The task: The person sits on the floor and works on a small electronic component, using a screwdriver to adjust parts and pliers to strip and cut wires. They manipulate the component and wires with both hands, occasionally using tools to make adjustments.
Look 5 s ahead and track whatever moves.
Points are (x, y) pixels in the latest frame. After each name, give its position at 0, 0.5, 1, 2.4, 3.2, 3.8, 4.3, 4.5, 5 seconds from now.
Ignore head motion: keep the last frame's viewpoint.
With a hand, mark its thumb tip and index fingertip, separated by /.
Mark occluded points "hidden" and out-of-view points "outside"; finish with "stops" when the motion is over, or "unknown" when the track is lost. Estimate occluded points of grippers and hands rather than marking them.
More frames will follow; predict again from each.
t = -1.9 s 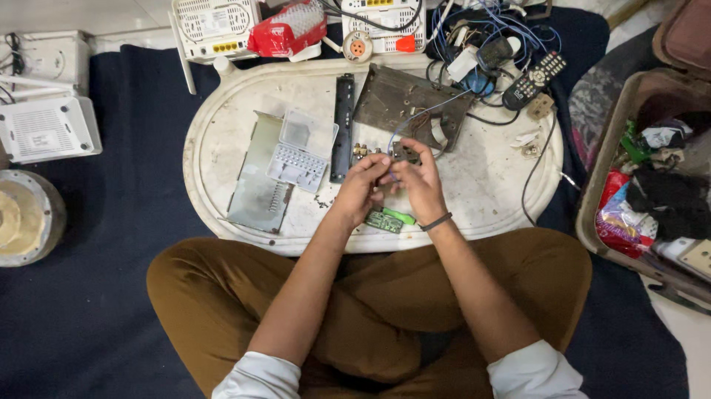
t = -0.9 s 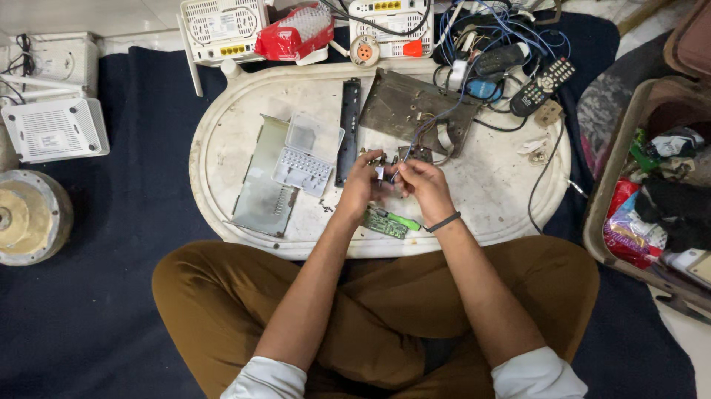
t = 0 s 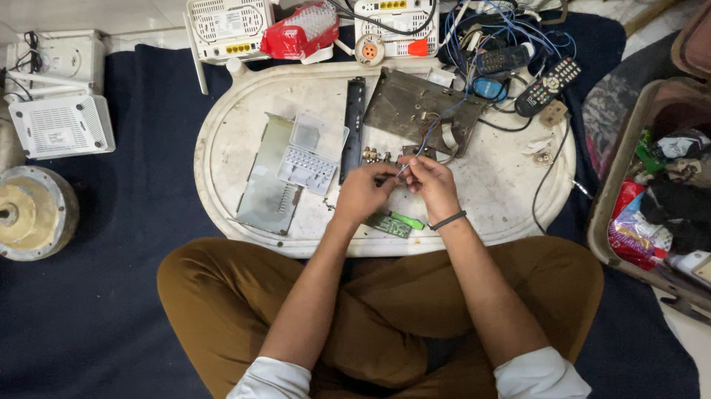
left hand: (396, 182)/(399, 171) (402, 189)/(405, 188) (393, 181)/(397, 180) (399, 180)/(403, 177) (398, 185)/(403, 178) (395, 174)/(398, 172) (391, 177)/(395, 171) (385, 173)/(390, 166) (391, 166)/(391, 163)

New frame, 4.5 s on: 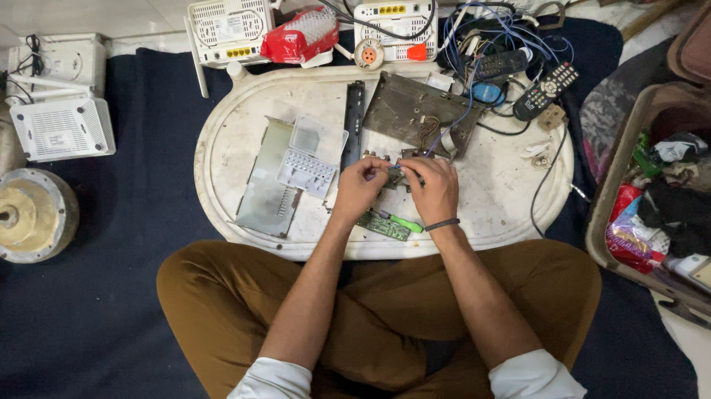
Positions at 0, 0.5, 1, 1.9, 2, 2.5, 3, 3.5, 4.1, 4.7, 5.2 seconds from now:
thin blue wire: (437, 140) (437, 140) (444, 130) (433, 134) (433, 134) (438, 139) (432, 132) (430, 130) (417, 133) stops
left hand: (385, 174)/(389, 167) (391, 167)/(390, 164) (396, 174)/(396, 171) (398, 173)/(399, 165) (397, 175)/(394, 159) (396, 174)/(399, 157) (396, 168)/(397, 154) (402, 170)/(403, 157) (392, 169)/(393, 163) stops

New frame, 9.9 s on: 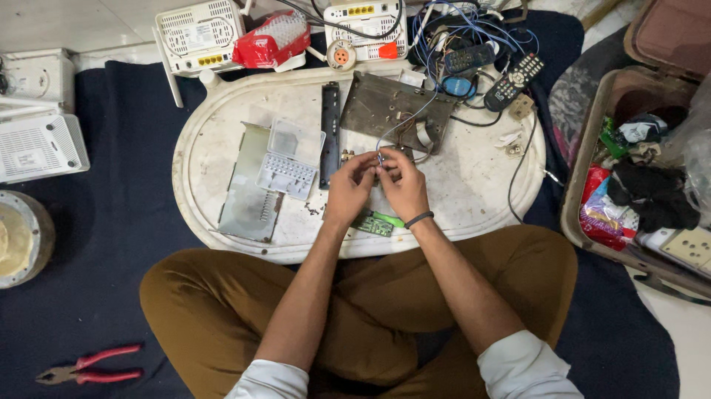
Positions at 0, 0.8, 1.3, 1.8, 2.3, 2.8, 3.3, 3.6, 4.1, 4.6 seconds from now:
thin blue wire: (392, 130) (393, 131) (431, 128) (469, 129) (468, 128) (468, 129) (470, 127) (462, 129) stops
left hand: (373, 171)/(375, 154) (387, 172)/(390, 151) (421, 157)/(426, 144) (453, 159)/(460, 148) (447, 161)/(452, 149) (443, 157)/(449, 150) (442, 154)/(447, 146) (441, 156)/(447, 145) (442, 163)/(448, 149) (449, 150)/(455, 145)
right hand: (379, 170)/(384, 149) (392, 161)/(395, 146) (438, 150)/(437, 143) (469, 150)/(469, 143) (472, 146)/(466, 143) (469, 147)/(463, 143) (468, 146)/(462, 140) (464, 145)/(460, 141) (464, 143)/(460, 141) (466, 142)/(462, 135)

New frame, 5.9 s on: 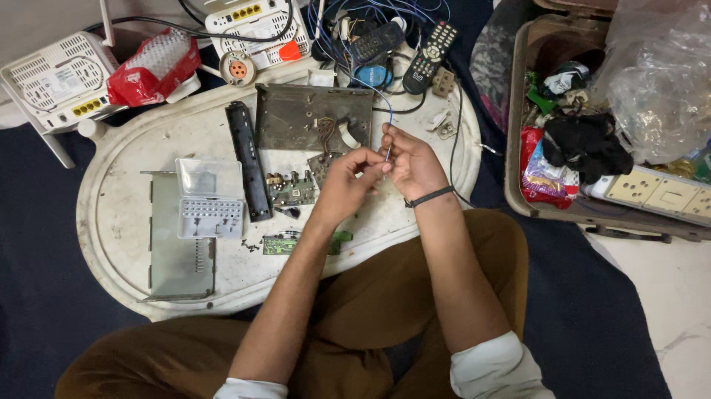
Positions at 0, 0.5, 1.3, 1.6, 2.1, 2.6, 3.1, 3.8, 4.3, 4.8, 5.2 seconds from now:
thin blue wire: (391, 124) (392, 133) (385, 132) (379, 133) (372, 123) (363, 119) (305, 131) (274, 158) (277, 169) (282, 168) (285, 171)
left hand: (387, 168)/(388, 169) (388, 175)/(391, 160) (372, 170)/(375, 156) (361, 167)/(362, 153) (349, 168)/(351, 157) (336, 167)/(340, 157) (296, 161)/(301, 152) (267, 201)/(270, 188) (272, 204)/(276, 195) (278, 208)/(280, 196) (280, 215)/(283, 202)
right hand: (394, 131)/(386, 127) (399, 124)/(390, 123) (391, 126)/(385, 123) (387, 128)/(381, 126) (375, 133)/(371, 132) (364, 140)/(364, 137) (319, 163)/(317, 159) (293, 197)/(288, 189) (292, 203)/(287, 196) (291, 209)/(287, 202) (294, 222)/(288, 212)

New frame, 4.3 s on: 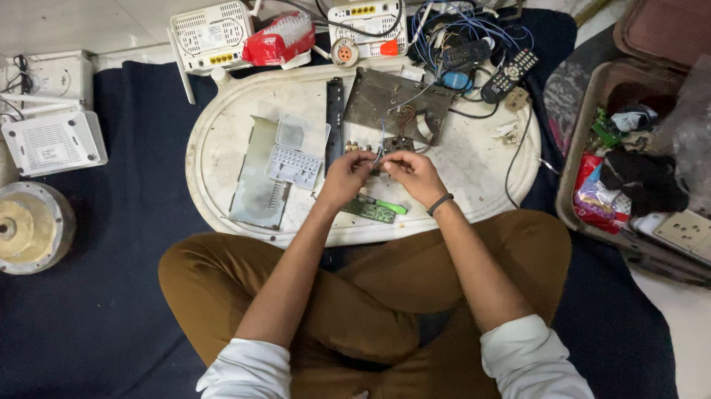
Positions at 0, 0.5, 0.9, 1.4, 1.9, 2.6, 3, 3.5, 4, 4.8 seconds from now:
thin blue wire: (382, 139) (389, 138) (394, 138) (414, 158) (415, 162) (419, 166) (419, 162) (417, 153) (417, 148) (413, 143)
left hand: (370, 167)/(374, 161) (375, 169)/(378, 161) (379, 173)/(382, 164) (379, 191)/(384, 182) (383, 200)/(388, 191) (385, 201)/(390, 192) (380, 202)/(385, 192) (389, 193)/(394, 183) (387, 189)/(391, 182) (384, 177)/(388, 172)
right hand: (387, 169)/(383, 163) (387, 171)/(384, 167) (389, 181)/(385, 173) (389, 199)/(386, 189) (394, 205)/(389, 198) (394, 207)/(389, 198) (391, 206)/(386, 199) (396, 198)/(391, 190) (396, 194)/(391, 186) (396, 180)/(392, 174)

